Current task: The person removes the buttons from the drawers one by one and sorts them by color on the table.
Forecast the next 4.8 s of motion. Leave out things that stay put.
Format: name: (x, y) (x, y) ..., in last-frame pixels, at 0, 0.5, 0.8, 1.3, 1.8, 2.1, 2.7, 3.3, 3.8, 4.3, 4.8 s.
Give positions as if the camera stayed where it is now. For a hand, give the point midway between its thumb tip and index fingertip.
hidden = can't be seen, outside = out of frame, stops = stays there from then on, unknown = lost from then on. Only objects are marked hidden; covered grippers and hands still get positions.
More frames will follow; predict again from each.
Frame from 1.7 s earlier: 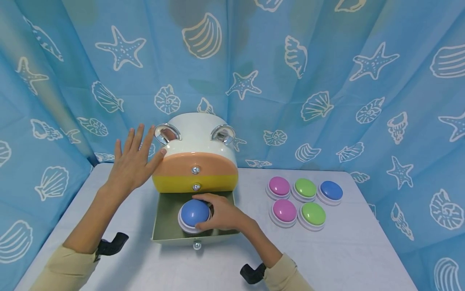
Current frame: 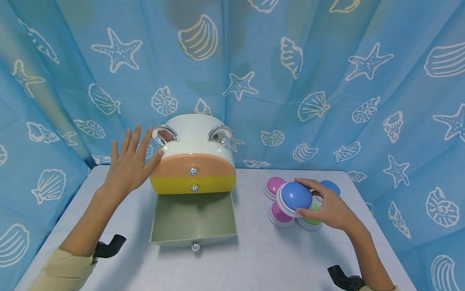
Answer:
blue round button with white base: (296, 197) (329, 202) (340, 205) (347, 210) (346, 216) (343, 216) (339, 214) stops
right hand: (296, 194) (328, 198) (339, 201) (345, 205) (345, 211) (343, 211) (338, 210) (337, 210) (341, 201) (311, 202) (270, 213)

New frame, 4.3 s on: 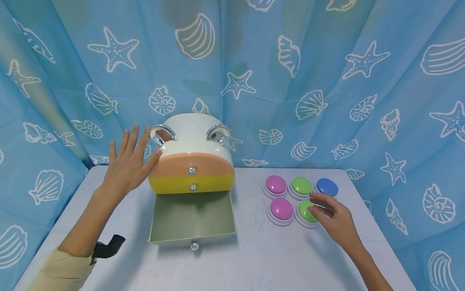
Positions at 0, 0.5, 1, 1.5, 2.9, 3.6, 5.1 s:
gray-green drawer with silver knob: (193, 219) (193, 219) (193, 219) (193, 219) (194, 215) (194, 207) (191, 198)
right hand: (309, 200) (268, 211) (225, 241) (207, 246) (198, 237) (200, 220) (199, 200)

